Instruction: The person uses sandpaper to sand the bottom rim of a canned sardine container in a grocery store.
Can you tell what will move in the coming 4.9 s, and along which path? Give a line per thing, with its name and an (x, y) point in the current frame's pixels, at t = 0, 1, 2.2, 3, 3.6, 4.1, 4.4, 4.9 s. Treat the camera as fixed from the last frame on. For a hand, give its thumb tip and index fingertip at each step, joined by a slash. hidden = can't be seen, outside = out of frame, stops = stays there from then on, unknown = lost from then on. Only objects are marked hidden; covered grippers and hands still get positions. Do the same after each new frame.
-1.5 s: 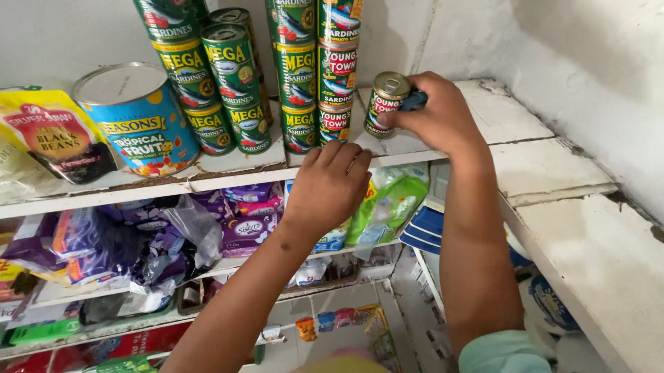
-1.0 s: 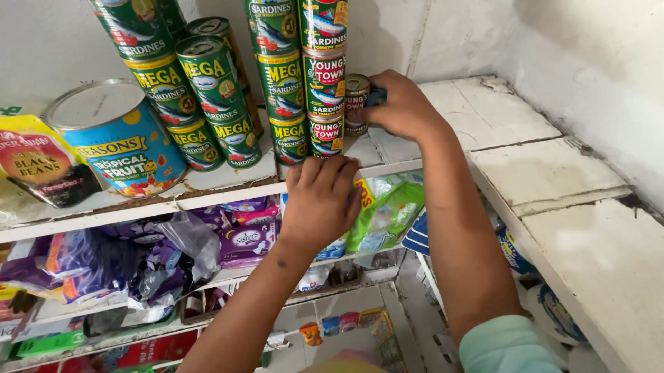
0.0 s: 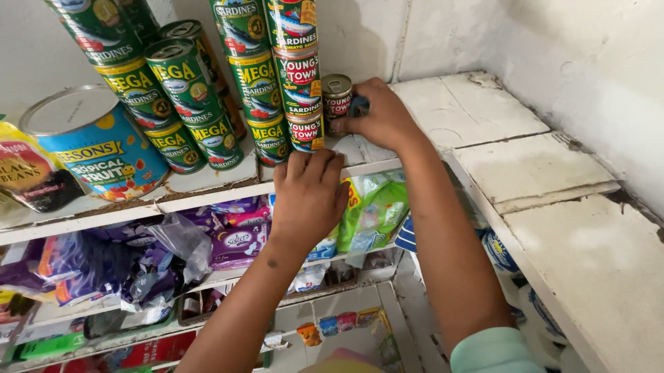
green Young's Town sardine can: (336, 104) (349, 113) (336, 123) (324, 110) (328, 108) (334, 106) stops
folded blue-gray sandpaper: (359, 105) (374, 115) (360, 117) (348, 110) (351, 108) (355, 108) stops
right hand: (337, 130)/(346, 95) (346, 134)/(358, 105) (337, 137)/(341, 112) (326, 131)/(333, 100) (331, 130)/(336, 100) (335, 131)/(343, 97) (335, 134)/(343, 98) (334, 136)/(343, 107)

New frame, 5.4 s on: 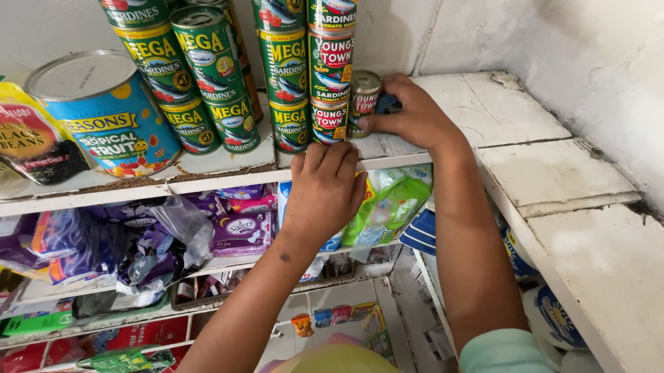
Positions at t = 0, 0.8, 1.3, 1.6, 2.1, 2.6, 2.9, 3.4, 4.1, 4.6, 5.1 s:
green Young's Town sardine can: (362, 103) (372, 114) (504, 121) (504, 121) (504, 121) (504, 121) (504, 121) (504, 121) (485, 93) (474, 75) (495, 73)
folded blue-gray sandpaper: (387, 103) (398, 113) (472, 152) (339, 300) (279, 362) (309, 357) (367, 333) (466, 196) (489, 166) (473, 155) (474, 158)
left hand: (362, 178)/(355, 154) (364, 177)/(355, 153) (355, 249)/(352, 220) (338, 317)/(325, 272) outside/(270, 347) (302, 371)/(294, 351) (361, 356)/(352, 338) (466, 205)/(469, 177) (491, 171)/(488, 143) (477, 157)/(471, 133) (479, 159)/(472, 135)
right hand: (362, 127)/(369, 96) (371, 142)/(377, 96) (517, 139)/(481, 133) (352, 277)/(335, 280) (276, 366)/(280, 344) outside/(310, 337) (378, 355)/(370, 314) (532, 158)/(552, 124) (481, 127)/(483, 86) (464, 111)/(476, 73) (528, 103)/(556, 52)

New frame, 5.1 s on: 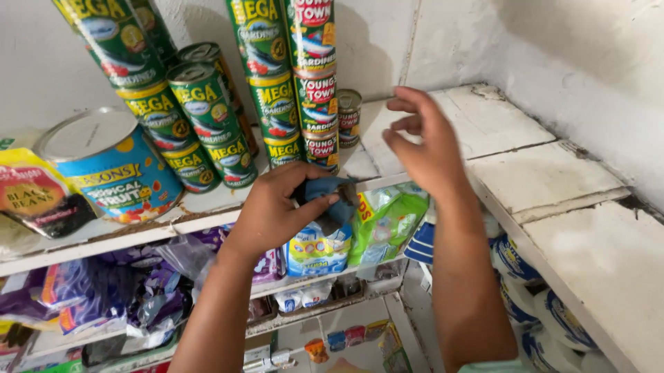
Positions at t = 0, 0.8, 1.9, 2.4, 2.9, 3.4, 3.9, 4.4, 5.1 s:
folded blue-gray sandpaper: (329, 200) outside outside outside outside outside outside outside hidden
left hand: (333, 200)/(324, 179) outside outside outside outside outside outside outside unknown
right hand: (382, 140)/(395, 93) outside/(287, 364) outside outside outside outside outside outside unknown

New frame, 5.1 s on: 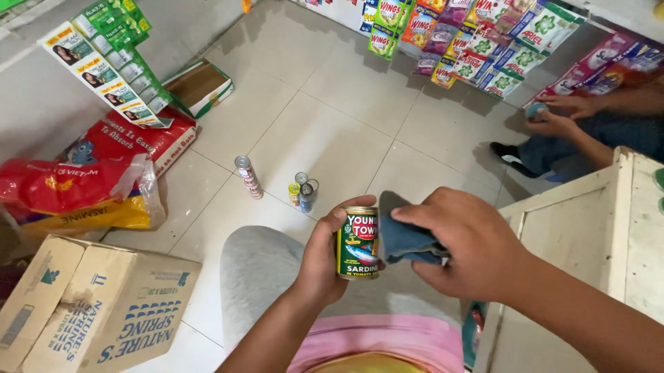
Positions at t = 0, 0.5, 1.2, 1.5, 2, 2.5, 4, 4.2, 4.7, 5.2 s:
folded blue-gray sandpaper: (407, 232) (420, 253) (411, 257) (406, 250) (408, 246) (406, 249) (431, 243) (426, 244) (432, 240) (413, 274)
green Young's Town sardine can: (358, 243) (392, 250) (392, 253) (389, 246) (400, 246) (391, 249) (397, 250) (399, 248) (405, 252) (397, 253)
left hand: (342, 210)/(372, 200) (382, 220)/(404, 203) (374, 220)/(408, 213) (366, 217)/(398, 208) (379, 220)/(402, 225) (356, 231)/(379, 218) (382, 233)/(391, 217) (368, 227)/(392, 217) (381, 231)/(400, 224) (364, 229)/(392, 224)
right hand: (419, 263)/(395, 217) (433, 280)/(415, 239) (415, 264)/(432, 218) (411, 268)/(408, 217) (407, 270)/(411, 214) (403, 273)/(409, 217) (424, 254)/(409, 212) (427, 258)/(414, 205) (424, 257)/(428, 224) (422, 295)/(398, 256)

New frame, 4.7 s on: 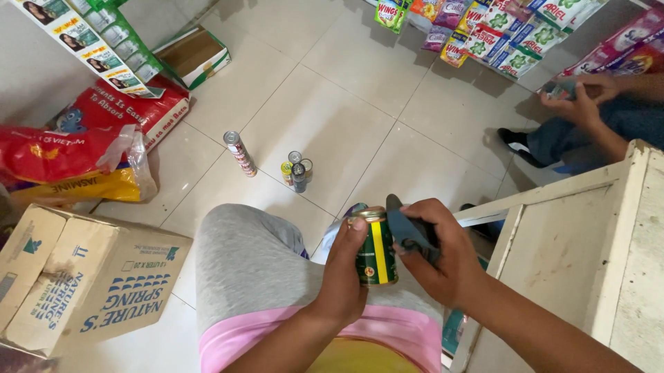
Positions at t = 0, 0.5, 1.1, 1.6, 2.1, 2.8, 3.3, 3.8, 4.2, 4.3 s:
folded blue-gray sandpaper: (411, 231) (386, 266) (383, 288) (395, 271) (392, 271) (408, 236) (386, 278) (382, 289) (413, 241) (415, 240)
green Young's Town sardine can: (372, 246) (365, 245) (353, 241) (368, 244) (368, 250) (384, 260) (365, 246) (365, 252) (393, 273) (392, 274)
left hand: (357, 220)/(379, 213) (339, 216)/(371, 213) (319, 205)/(365, 202) (332, 211)/(377, 210) (337, 211)/(378, 214) (360, 222)/(395, 232) (333, 213)/(374, 213) (333, 214)/(371, 222) (367, 231)/(400, 241) (372, 232)/(403, 243)
right hand: (402, 248)/(407, 214) (396, 288)/(371, 247) (388, 305)/(365, 277) (404, 282)/(378, 261) (405, 282)/(382, 248) (415, 258)/(396, 221) (400, 295)/(374, 265) (393, 304)/(372, 267) (424, 269)/(397, 233) (426, 256)/(402, 222)

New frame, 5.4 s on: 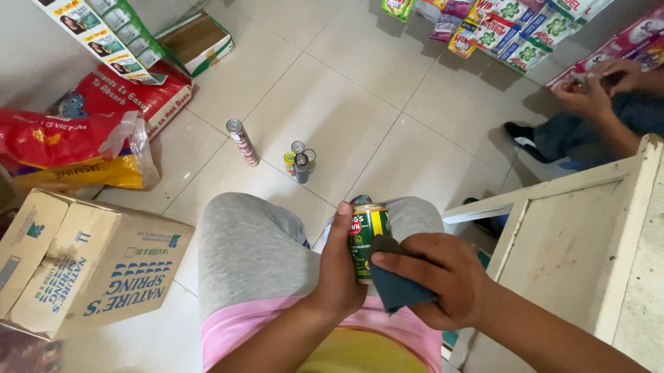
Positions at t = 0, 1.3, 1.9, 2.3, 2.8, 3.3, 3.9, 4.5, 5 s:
folded blue-gray sandpaper: (395, 277) (399, 265) (394, 267) (390, 283) (407, 254) (390, 283) (394, 286) (391, 287) (414, 234)
green Young's Town sardine can: (369, 242) (374, 246) (371, 241) (369, 243) (382, 252) (369, 240) (372, 241) (368, 242) (390, 257)
left hand: (339, 205)/(375, 216) (343, 208)/(379, 218) (344, 202)/(379, 216) (340, 204)/(378, 216) (364, 210)/(398, 225) (343, 200)/(378, 215) (347, 199)/(384, 212) (343, 201)/(377, 216) (371, 215)/(397, 219)
right hand: (403, 292)/(382, 259) (406, 284)/(387, 251) (401, 286)/(385, 245) (400, 298)/(380, 262) (419, 276)/(392, 241) (406, 302)/(379, 259) (402, 308)/(382, 264) (402, 313)/(379, 267) (420, 252)/(401, 210)

